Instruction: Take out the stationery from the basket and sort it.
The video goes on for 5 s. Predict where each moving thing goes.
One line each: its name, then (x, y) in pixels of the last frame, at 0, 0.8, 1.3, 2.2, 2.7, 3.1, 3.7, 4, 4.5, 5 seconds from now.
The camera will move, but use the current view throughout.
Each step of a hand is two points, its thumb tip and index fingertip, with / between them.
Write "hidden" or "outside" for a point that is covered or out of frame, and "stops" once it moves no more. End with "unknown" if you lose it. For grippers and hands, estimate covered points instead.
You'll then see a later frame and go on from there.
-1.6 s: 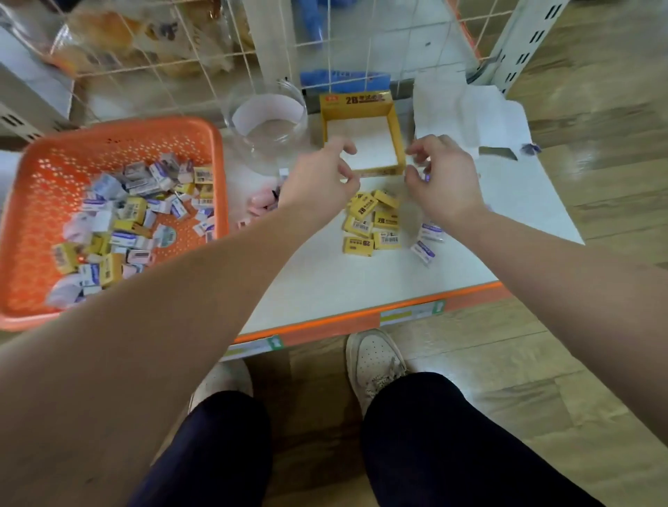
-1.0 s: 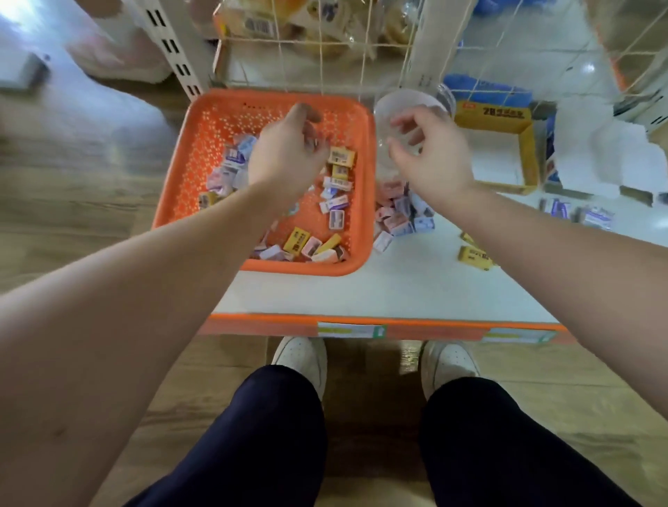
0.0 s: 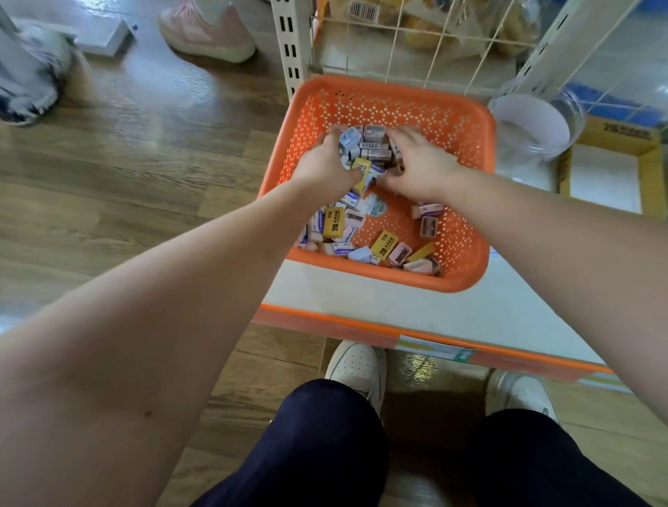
light blue pencil sharpener: (351, 138) (351, 138) (388, 195) (392, 223) stops
white and purple eraser: hidden hidden hidden (404, 176) (592, 150) outside outside outside hidden hidden
white and purple eraser: hidden hidden hidden (365, 149) (474, 129) outside outside hidden hidden hidden
left hand: (354, 168)/(337, 122) (351, 184)/(361, 147) (353, 176)/(356, 165) (355, 153)/(356, 151) (462, 121)/(454, 121) (661, 189)/(664, 184) outside outside (598, 150)/(592, 135) (390, 183)/(391, 158)
right hand: (375, 177)/(388, 121) (391, 212)/(385, 167) (383, 206)/(385, 175) (401, 192)/(399, 155) (574, 164)/(599, 128) outside outside outside (647, 205)/(634, 187) (465, 150)/(455, 143)

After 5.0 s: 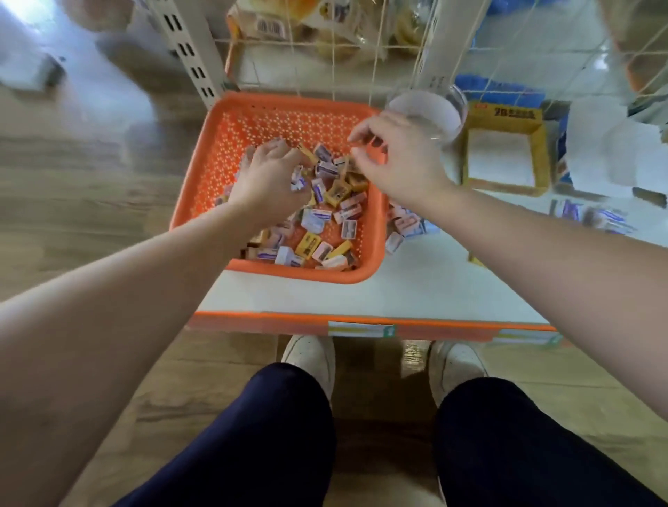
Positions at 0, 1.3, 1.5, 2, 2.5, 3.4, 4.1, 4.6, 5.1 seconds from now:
white and purple eraser: hidden hidden hidden (341, 172) (340, 158) (544, 180) (625, 226) (620, 230) hidden
white and purple eraser: hidden hidden hidden (352, 213) (351, 212) (476, 157) (577, 230) (553, 248) (553, 248)
left hand: (307, 185)/(308, 162) (348, 207)/(335, 179) (343, 200)/(333, 179) (343, 204)/(336, 188) (344, 211)/(347, 194) (464, 160)/(460, 149) (563, 228)/(559, 221) (549, 221)/(566, 210) (507, 182)/(522, 174)
right hand: (358, 150)/(351, 143) (360, 187)/(359, 186) (348, 195)/(356, 185) (339, 171)/(343, 171) (342, 158)/(343, 160) (523, 183)/(531, 165) (631, 234)/(612, 212) (605, 237)/(599, 220) (569, 194)/(550, 185)

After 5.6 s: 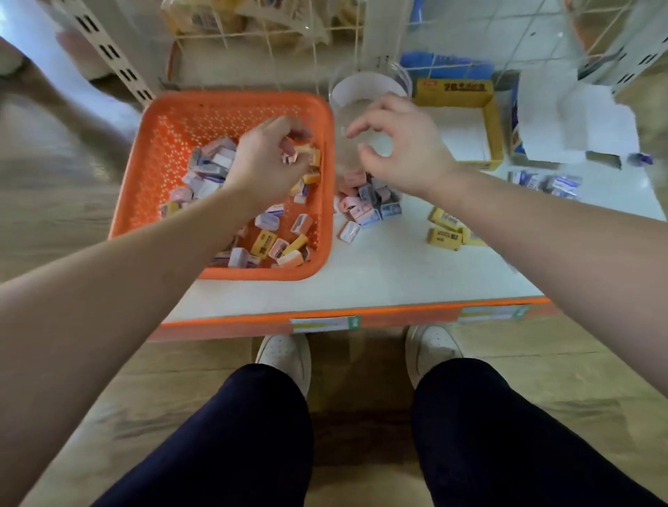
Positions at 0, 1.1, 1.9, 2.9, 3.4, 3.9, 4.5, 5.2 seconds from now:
light blue pencil sharpener: (267, 222) (282, 222) (310, 111) hidden hidden hidden hidden hidden
pale blue pencil sharpener: (302, 224) (303, 225) (362, 130) (403, 225) stops
yellow 2B eraser: (264, 244) (264, 244) (264, 244) (264, 244) (264, 244) (264, 244) (264, 244) (262, 222)
yellow 2B eraser: (295, 245) (295, 245) (295, 245) (295, 245) (295, 245) (295, 245) (292, 239) (277, 223)
left hand: (301, 155)/(306, 136) (285, 225)/(289, 209) (312, 119)/(314, 97) (381, 168)/(386, 151) (263, 172)/(269, 162) (247, 225)/(256, 211) (271, 240)/(274, 223) (266, 231)/(268, 213)
right hand: (361, 148)/(349, 139) (305, 218)/(302, 208) (361, 147)/(369, 125) (412, 189)/(401, 178) (313, 141)/(306, 136) (278, 225)/(268, 222) (301, 213)/(300, 221) (287, 217)/(287, 212)

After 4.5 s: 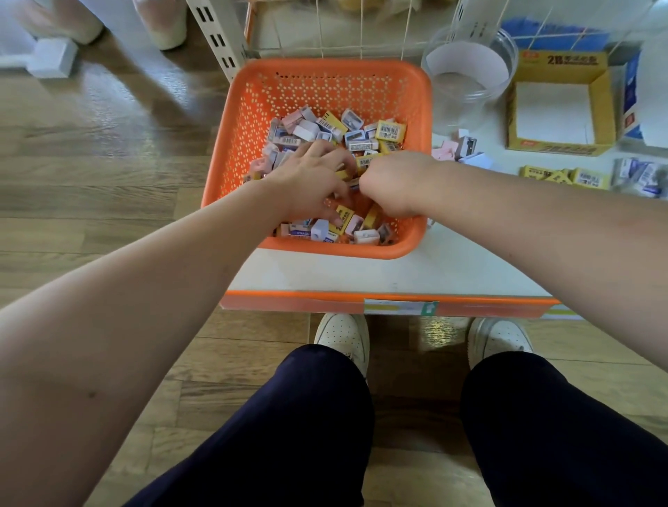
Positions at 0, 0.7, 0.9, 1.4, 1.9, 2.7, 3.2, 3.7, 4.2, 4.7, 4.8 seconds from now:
yellow 2B eraser: (341, 217) (340, 198) (377, 138) (561, 169) (565, 181) hidden hidden hidden hidden hidden hidden
yellow 2B eraser: (372, 217) (361, 200) (426, 127) (592, 164) (587, 196) hidden hidden hidden hidden hidden hidden
light blue pencil sharpener: (322, 230) (322, 230) (322, 230) (322, 230) (322, 230) (322, 230) (324, 232) (329, 235) (467, 145) (461, 194) hidden
pale pink pencil sharpener: (366, 236) (366, 236) (366, 236) (366, 236) (366, 236) (366, 236) (361, 227) (350, 197) (520, 91) (472, 193) (470, 198)
left hand: (345, 217)/(347, 201) (343, 208)/(345, 190) (373, 145)/(362, 132) (551, 170)/(549, 163) (544, 200)/(554, 181) (335, 215)/(344, 204) (316, 230)/(328, 217) (318, 231)/(330, 221) (462, 154)/(460, 129) (454, 192)/(459, 167) (462, 190)/(467, 166)
right hand: (382, 191)/(379, 200) (369, 194)/(368, 189) (433, 139)/(431, 125) (595, 163)/(600, 156) (597, 187)/(592, 180) (356, 197)/(347, 190) (355, 213)/(361, 215) (342, 199)/(349, 181) (509, 101)/(525, 82) (475, 199)/(474, 177) (484, 200)/(476, 175)

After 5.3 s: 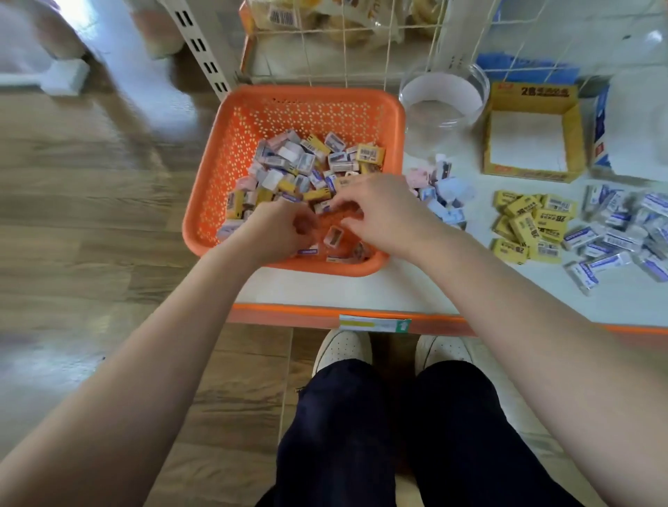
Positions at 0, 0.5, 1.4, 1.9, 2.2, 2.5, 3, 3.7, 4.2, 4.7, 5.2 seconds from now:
pink pencil sharpener: (334, 236) (336, 236) (329, 208) (452, 185) (444, 253) (432, 239) (417, 228) (399, 241) hidden hidden hidden
pale blue pencil sharpener: hidden hidden (344, 194) (490, 164) (487, 217) (456, 233) (451, 229) hidden hidden hidden hidden
white and purple eraser: (328, 201) (328, 201) (328, 201) (328, 201) (328, 201) (328, 201) (328, 201) (328, 201) (328, 201) (315, 195) (371, 177)
left hand: (311, 235)/(319, 224) (337, 244)/(343, 219) (337, 219)/(327, 195) (463, 200)/(446, 170) (456, 263)/(443, 245) (446, 246)/(431, 230) (419, 238)/(420, 203) (392, 239)/(398, 194) (250, 200)/(253, 166) (268, 202)/(270, 180) (289, 196)/(295, 179)
right hand: (340, 216)/(323, 203) (362, 231)/(356, 231) (342, 203)/(334, 168) (478, 176)/(493, 146) (480, 229)/(492, 200) (452, 247)/(463, 217) (456, 245)/(460, 210) (429, 197)/(422, 173) (330, 199)/(327, 185) (326, 209)/(316, 191) (335, 194)/(330, 192)

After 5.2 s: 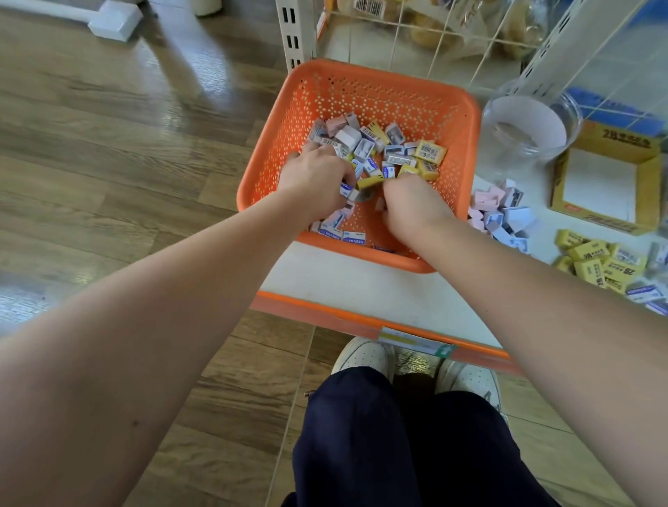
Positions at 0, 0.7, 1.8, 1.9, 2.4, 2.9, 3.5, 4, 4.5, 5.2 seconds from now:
white and purple eraser: (349, 191) (522, 147) hidden hidden hidden hidden hidden hidden hidden hidden
white and purple eraser: (441, 189) (581, 177) hidden hidden hidden hidden hidden hidden hidden hidden
yellow 2B eraser: (323, 206) (323, 206) (323, 206) (323, 206) (323, 206) (323, 206) (324, 184) (476, 168) (580, 267) hidden
yellow 2B eraser: hidden hidden (362, 182) (362, 182) (362, 182) (362, 182) (372, 195) (537, 183) (627, 272) (626, 274)
left hand: (346, 191)/(355, 175) (509, 165)/(522, 135) (647, 237)/outside (575, 216)/(600, 189) (356, 202)/(359, 176) (310, 206)/(312, 173) (336, 198)/(322, 160) (476, 190)/(480, 144) (571, 285)/(593, 253) (576, 265)/(596, 222)
right hand: (394, 199)/(388, 196) (579, 185)/(585, 166) outside (664, 248)/(661, 221) (448, 203)/(445, 176) (364, 211)/(364, 165) (379, 201)/(380, 178) (536, 197)/(539, 169) (630, 286)/(633, 257) (613, 276)/(616, 245)

